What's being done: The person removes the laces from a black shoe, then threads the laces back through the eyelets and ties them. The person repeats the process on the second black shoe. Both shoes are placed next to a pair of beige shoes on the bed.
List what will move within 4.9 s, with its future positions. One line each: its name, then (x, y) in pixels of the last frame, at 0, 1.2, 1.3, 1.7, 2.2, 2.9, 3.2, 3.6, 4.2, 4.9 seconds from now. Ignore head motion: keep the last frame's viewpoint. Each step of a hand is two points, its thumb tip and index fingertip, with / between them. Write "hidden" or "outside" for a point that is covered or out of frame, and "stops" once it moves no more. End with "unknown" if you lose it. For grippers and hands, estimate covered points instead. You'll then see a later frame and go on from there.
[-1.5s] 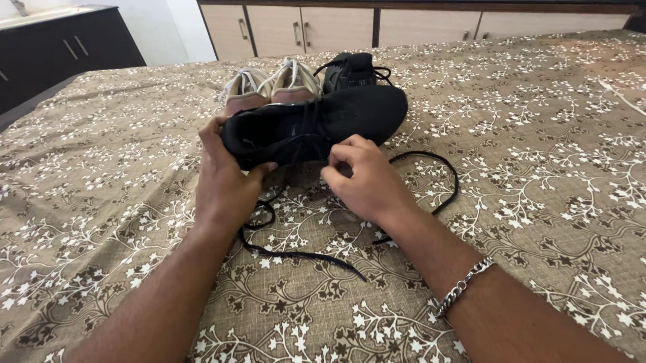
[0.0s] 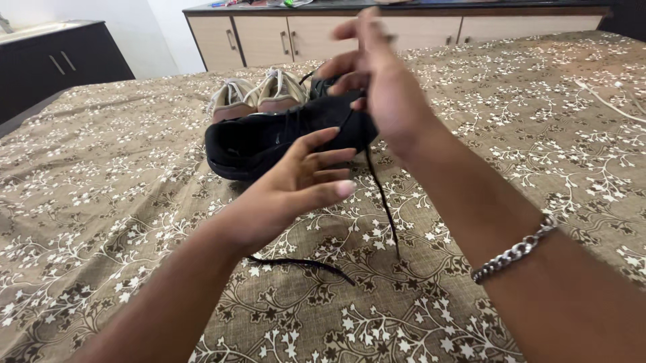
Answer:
black shoe: (288, 135) (288, 135) (288, 135) (299, 137) (294, 138) (296, 129) stops
black shoelace: (365, 151) (270, 192) (268, 193) (269, 195) (268, 195) (286, 192) (292, 191) stops
left hand: (349, 187)/(338, 134) (288, 142)/(285, 106) (290, 141)/(275, 97) (277, 142)/(257, 92) (266, 121)/(272, 103) (268, 109)/(270, 107) (268, 110)/(272, 107) (268, 112)/(277, 108) (275, 113)/(279, 107) (273, 113)/(278, 103)
right hand: (373, 22)/(331, 41) (299, 123)/(298, 89) (290, 124)/(279, 102) (288, 132)/(278, 123) (275, 127)/(285, 121) (282, 117)/(300, 118) (284, 117)/(302, 125) (280, 116)/(300, 127) (287, 115)/(304, 134) (284, 110)/(306, 131)

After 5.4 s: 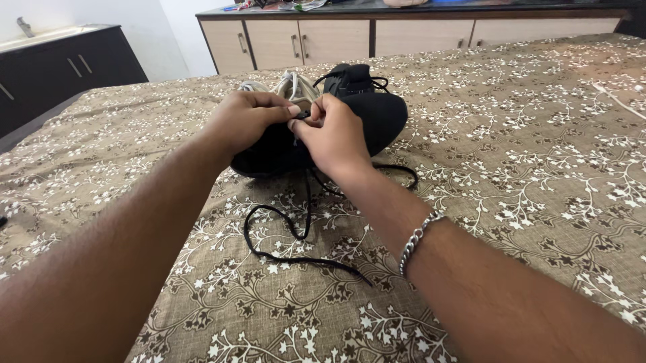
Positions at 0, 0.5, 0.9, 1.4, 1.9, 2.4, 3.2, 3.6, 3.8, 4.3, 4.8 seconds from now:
black shoelace: (308, 194) (280, 103) (268, 107) (260, 118) (252, 108) (224, 99) (298, 137) (298, 137) (298, 137) (298, 137) (304, 179)
left hand: (290, 111)/(290, 112) (242, 73)/(246, 78) (200, 72)/(207, 75) (221, 98)/(214, 94) (183, 103)/(176, 104) (42, 72)/(74, 86) (128, 116)/(94, 104) (252, 148)/(230, 124) (251, 147)/(238, 117) (259, 138)/(223, 119) (319, 200)/(287, 178)
right hand: (294, 123)/(318, 126) (294, 186)/(299, 107) (289, 182)/(301, 109) (288, 173)/(301, 112) (289, 170)/(302, 112) (309, 144)/(303, 108) (304, 167)/(305, 109) (315, 169)/(325, 129) (319, 167)/(328, 139) (312, 168)/(334, 137) (307, 188)/(297, 162)

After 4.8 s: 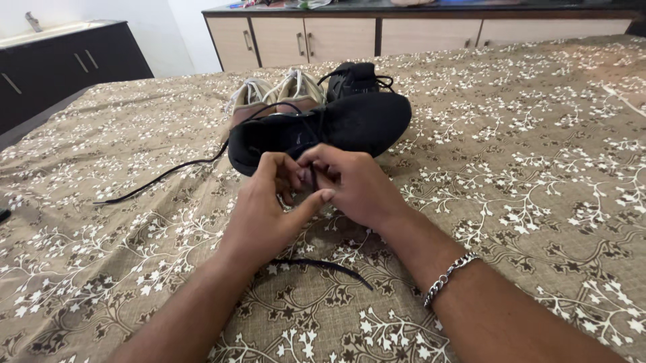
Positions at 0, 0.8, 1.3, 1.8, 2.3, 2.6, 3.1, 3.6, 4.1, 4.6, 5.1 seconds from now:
black shoelace: (313, 175) (292, 180) (313, 158) (300, 183) (295, 177) (317, 142) (309, 164) (298, 150) (249, 253) (311, 224) (325, 193)
left hand: (326, 197)/(294, 174) (294, 188)/(295, 184) (284, 178)/(282, 175) (283, 190)/(291, 170) (289, 189)/(281, 171) (282, 171)/(281, 164) (283, 176)/(281, 170) (266, 153)/(265, 143) (130, 135)/(144, 137) (289, 186)/(268, 160) (265, 152)/(255, 154)
right hand: (314, 185)/(304, 159) (301, 186)/(302, 167) (352, 145)/(340, 128) (311, 173)/(316, 142) (309, 181)/(306, 174) (366, 127)/(360, 138) (325, 152)/(331, 130) (319, 166)/(325, 169) (277, 216)/(273, 212) (289, 172)/(280, 149) (321, 136)/(324, 118)

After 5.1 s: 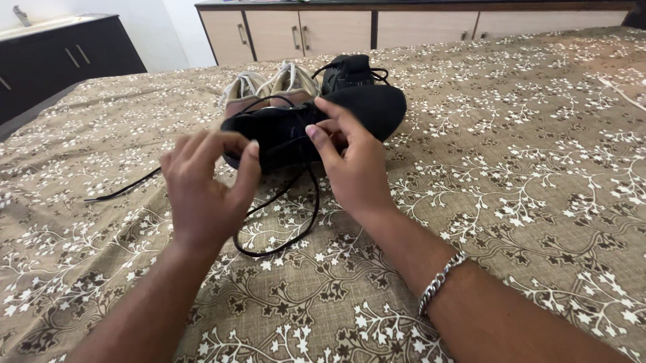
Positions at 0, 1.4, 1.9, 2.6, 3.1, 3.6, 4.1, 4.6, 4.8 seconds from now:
black shoelace: (313, 187) (317, 184) (282, 103) (263, 99) (257, 109) (245, 98) (202, 114) (205, 143) (205, 144)
left hand: (253, 147)/(244, 149) (285, 104)/(282, 100) (250, 67)/(256, 76) (217, 45)/(210, 45) (203, 112)/(197, 104) (129, 83)/(135, 88) (15, 136)/(35, 150) (126, 166)/(120, 167) (151, 178)/(140, 176)
right hand: (311, 129)/(314, 111) (291, 112)/(312, 119) (279, 171)/(300, 96) (286, 164)/(305, 102) (315, 147)/(306, 103) (304, 153)/(305, 105) (299, 152)/(302, 107) (294, 161)/(306, 105) (298, 161)/(308, 108)

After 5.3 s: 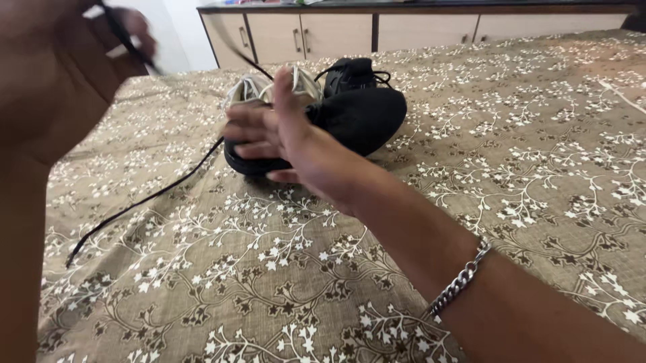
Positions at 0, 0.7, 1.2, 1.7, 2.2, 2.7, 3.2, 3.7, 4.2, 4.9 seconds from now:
black shoelace: (247, 61) (333, 96) (318, 115) (316, 116) (306, 109) (305, 99) (303, 98) (304, 100) (301, 100) (311, 107)
left hand: outside/(120, 11) (298, 107)/(284, 110) (307, 128)/(301, 85) (284, 158)/(282, 139) (291, 159)/(285, 148) (294, 159)/(286, 148) (293, 160)/(285, 150) (293, 156)/(280, 153) (292, 157)/(281, 154) (290, 163)/(279, 147)
right hand: (295, 63)/(233, 104) (338, 105)/(345, 103) (324, 110)/(308, 132) (303, 121)/(294, 117) (290, 128)/(285, 127) (295, 133)/(292, 128) (295, 134)/(289, 125) (296, 130)/(291, 137) (299, 133)/(291, 140) (293, 147)/(292, 141)

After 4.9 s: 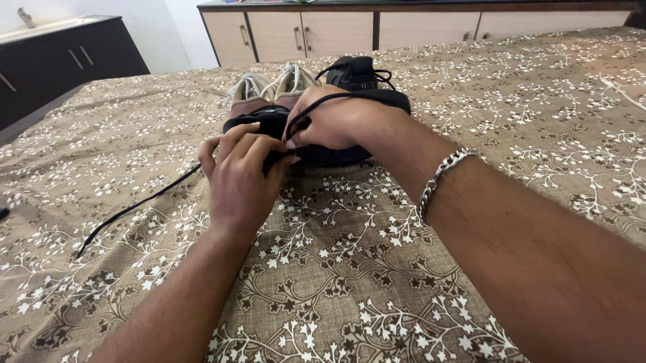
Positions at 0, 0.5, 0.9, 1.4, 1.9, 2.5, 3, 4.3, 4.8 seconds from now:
black shoelace: (311, 106) (333, 165) (327, 167) (289, 161) (308, 157) (293, 180) (298, 185) (302, 185) (313, 180)
left hand: (290, 162)/(279, 147) (282, 169)/(240, 116) (279, 172)/(232, 115) (279, 168)/(228, 114) (280, 169)/(240, 118) (280, 168)/(233, 127) (284, 169)/(234, 131) (287, 168)/(231, 133) (294, 169)/(243, 126)
right hand: (293, 147)/(292, 141) (288, 175)/(314, 166) (292, 159)/(299, 171) (276, 223)/(289, 220) (300, 163)/(307, 171) (281, 192)/(303, 196) (290, 190)/(297, 195) (291, 186)/(305, 193) (307, 156)/(328, 163)

